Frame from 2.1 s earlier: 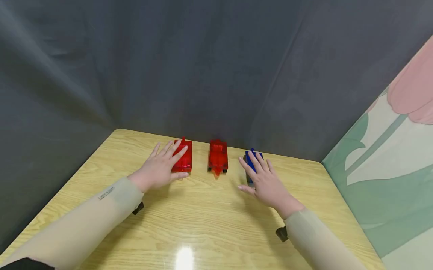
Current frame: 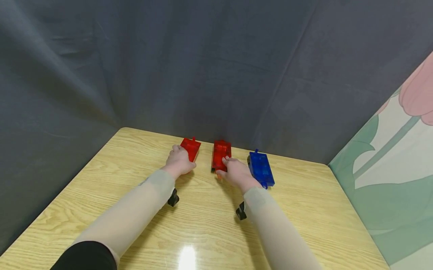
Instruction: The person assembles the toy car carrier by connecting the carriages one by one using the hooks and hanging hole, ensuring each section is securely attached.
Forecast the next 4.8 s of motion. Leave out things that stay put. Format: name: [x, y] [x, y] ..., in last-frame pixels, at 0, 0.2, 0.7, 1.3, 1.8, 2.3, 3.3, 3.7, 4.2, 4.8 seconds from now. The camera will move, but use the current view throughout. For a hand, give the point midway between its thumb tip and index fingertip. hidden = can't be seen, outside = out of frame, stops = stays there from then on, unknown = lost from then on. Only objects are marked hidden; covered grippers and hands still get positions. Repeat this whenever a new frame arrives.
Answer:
red toy carriage: [187, 154] [186, 154] [184, 156] [179, 165] [175, 173] [168, 183] [162, 191] stops
left hand: [192, 156] [190, 155] [185, 156] [180, 163] [177, 174] [171, 183] [163, 191] [167, 192] [177, 192] [176, 192]

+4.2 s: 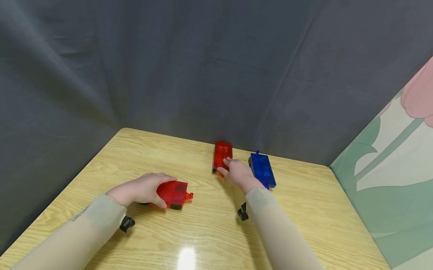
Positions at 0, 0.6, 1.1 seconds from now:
right hand: [225, 165] [228, 164] [229, 152]

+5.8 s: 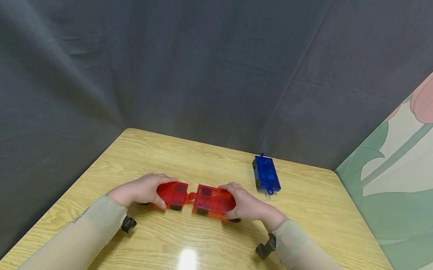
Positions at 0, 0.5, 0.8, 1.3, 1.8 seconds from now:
right hand: [225, 202] [224, 203] [224, 203] [232, 205] [239, 207]

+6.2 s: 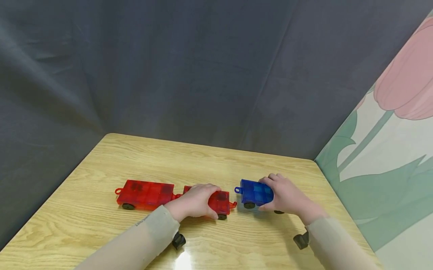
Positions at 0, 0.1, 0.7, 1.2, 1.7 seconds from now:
blue toy carriage: [262, 195] [263, 197] [262, 205] [261, 208] [260, 209]
right hand: [263, 196] [263, 198] [262, 207] [261, 210] [260, 211]

